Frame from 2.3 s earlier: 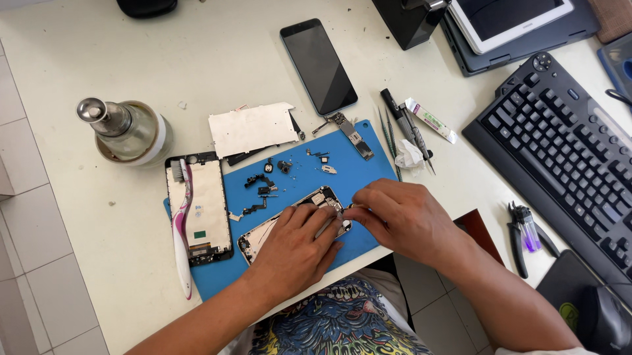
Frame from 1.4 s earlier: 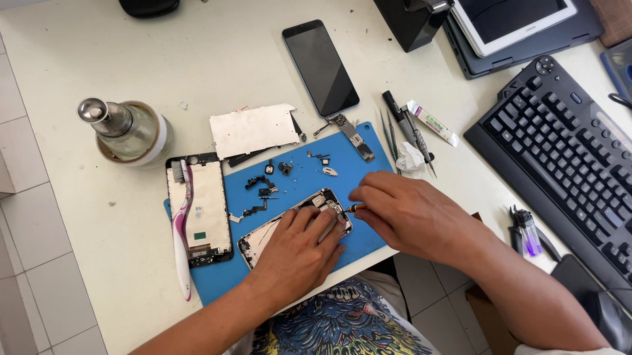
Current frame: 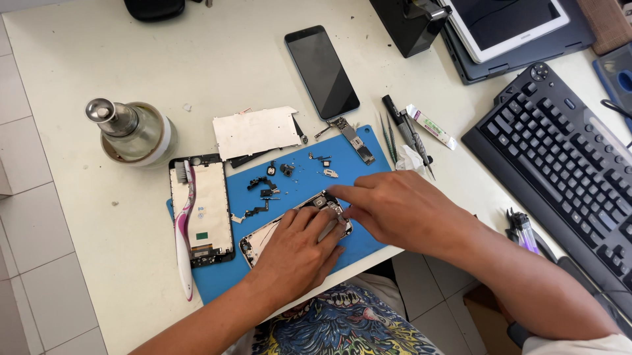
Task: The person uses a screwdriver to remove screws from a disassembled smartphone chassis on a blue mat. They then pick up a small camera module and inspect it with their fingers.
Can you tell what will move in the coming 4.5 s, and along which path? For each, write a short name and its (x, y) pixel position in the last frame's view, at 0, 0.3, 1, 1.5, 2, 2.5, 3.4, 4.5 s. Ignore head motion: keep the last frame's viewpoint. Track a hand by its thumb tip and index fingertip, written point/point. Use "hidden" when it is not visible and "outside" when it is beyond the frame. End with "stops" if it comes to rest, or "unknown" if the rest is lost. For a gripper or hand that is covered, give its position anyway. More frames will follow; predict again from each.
gold precision screwdriver: (346, 210) hidden hidden hidden hidden (355, 206) (370, 186) (374, 183)
right hand: (347, 213)/(331, 191) (348, 213)/(336, 207) (344, 209)/(336, 201) (347, 213)/(319, 196) (351, 211)/(320, 191) (359, 207)/(331, 182) (372, 183)/(370, 165) (374, 181)/(375, 166)

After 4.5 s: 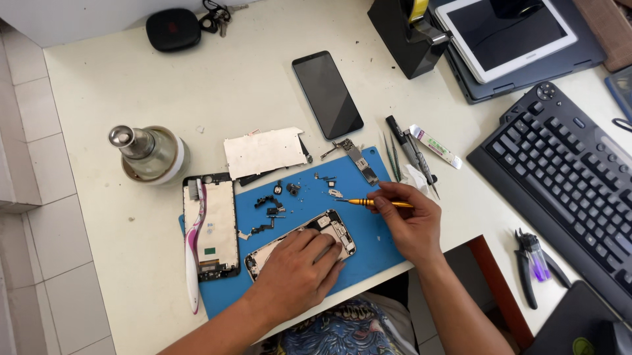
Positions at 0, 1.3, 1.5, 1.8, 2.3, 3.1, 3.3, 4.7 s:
gold precision screwdriver: (377, 202) (361, 222) (358, 225) (359, 225) (358, 227) (356, 231) (357, 230) (364, 238)
small black and metal phone part: (274, 213) (321, 221) (317, 223) (318, 223) (313, 224) stops
left hand: (345, 264)/(339, 250) (321, 229)/(317, 219) (319, 227)/(312, 221) (320, 228)/(311, 222) (320, 230)/(314, 226) (312, 233)/(312, 230) (313, 232)/(312, 228) (294, 212)/(304, 221)
right hand: (377, 200)/(379, 185) (358, 227)/(367, 201) (354, 231)/(364, 208) (353, 232)/(364, 207) (355, 234)/(368, 205) (353, 238)/(368, 208) (354, 236)/(370, 208) (362, 244)/(386, 224)

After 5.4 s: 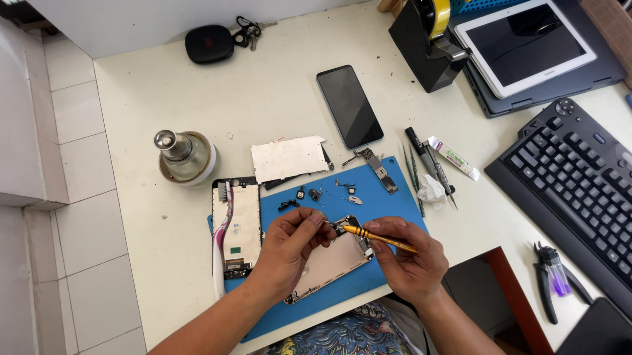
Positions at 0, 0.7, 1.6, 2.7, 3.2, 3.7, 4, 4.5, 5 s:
gold precision screwdriver: (377, 238) (377, 236) (383, 237) (385, 234) (384, 237) (379, 241) (378, 243) (408, 225) (402, 233)
small black and metal phone part: (334, 227) (335, 226) (337, 227) (339, 225) (338, 227) (335, 227) (336, 226) (297, 213) (297, 213)
left hand: (319, 216)/(326, 224) (319, 216)/(328, 224) (322, 219)/(331, 229) (325, 219)/(336, 229) (324, 218)/(333, 235) (324, 218)/(330, 232) (324, 218)/(332, 231) (355, 255)/(353, 242) (359, 257)/(354, 243)
right hand: (375, 244)/(393, 224) (377, 243)/(395, 222) (381, 243)/(402, 219) (384, 240)/(404, 215) (381, 243)/(402, 216) (375, 247)/(386, 229) (376, 249)/(384, 235) (406, 227)/(410, 203) (401, 237)/(398, 215)

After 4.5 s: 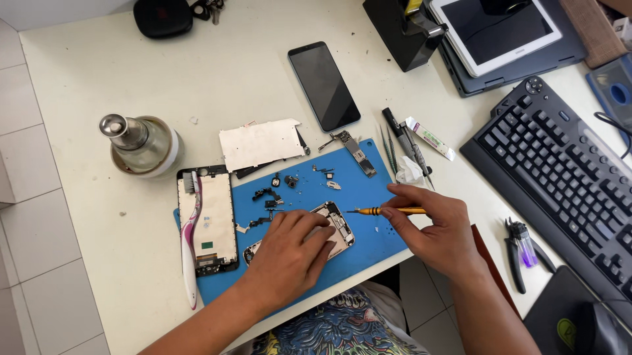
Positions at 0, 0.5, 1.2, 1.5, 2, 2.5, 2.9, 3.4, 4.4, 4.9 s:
gold precision screwdriver: (387, 211) (381, 219) (380, 220) (381, 221) (381, 221) (371, 223) (360, 223) (352, 223) hidden hidden
right hand: (385, 213)/(389, 189) (380, 223)/(376, 201) (377, 226)/(372, 202) (376, 227)/(373, 203) (377, 227)/(373, 203) (369, 230)/(358, 211) (364, 228)/(350, 212) (353, 229)/(342, 214) (350, 226)/(332, 206) (351, 227)/(333, 202)

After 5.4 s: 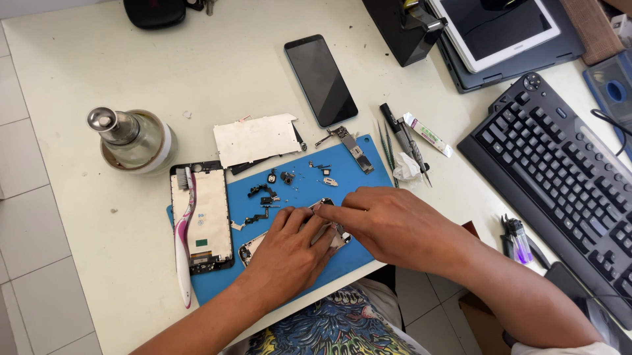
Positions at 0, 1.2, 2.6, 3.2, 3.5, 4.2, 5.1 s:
crumpled white tissue: (407, 169) (407, 169) (407, 169) (407, 169) (407, 169) (426, 176) (411, 173)
left hand: (337, 249)/(330, 228) (325, 235)/(320, 222) (332, 239)/(327, 217) (354, 248)/(351, 225) (356, 247)/(353, 225) (372, 239)/(368, 216) (309, 203)/(308, 191)
right hand: (348, 223)/(320, 209) (368, 194)/(369, 180) (374, 211)/(363, 200) (357, 218)/(352, 198) (367, 213)/(362, 194) (416, 177)/(411, 164) (305, 152)/(306, 138)

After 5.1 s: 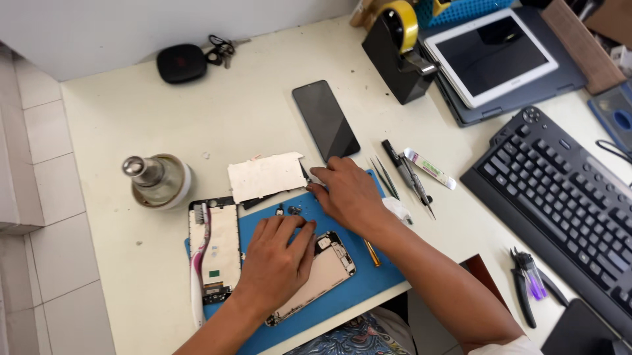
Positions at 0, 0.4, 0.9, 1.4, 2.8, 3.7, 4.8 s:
small camera module: (309, 183) (313, 179) (337, 200) (318, 231) (310, 238) stops
left hand: (314, 237)/(314, 225) (310, 233)/(307, 221) (314, 231)/(316, 208) (310, 240)/(314, 227) (304, 234)/(309, 252) (303, 232)/(309, 252) (306, 235)/(317, 243)
right hand: (312, 186)/(314, 172) (312, 182)/(311, 179) (339, 205)/(335, 190) (328, 231)/(322, 224) (314, 237)/(310, 242) (310, 241)/(308, 234) (317, 238)/(314, 236)

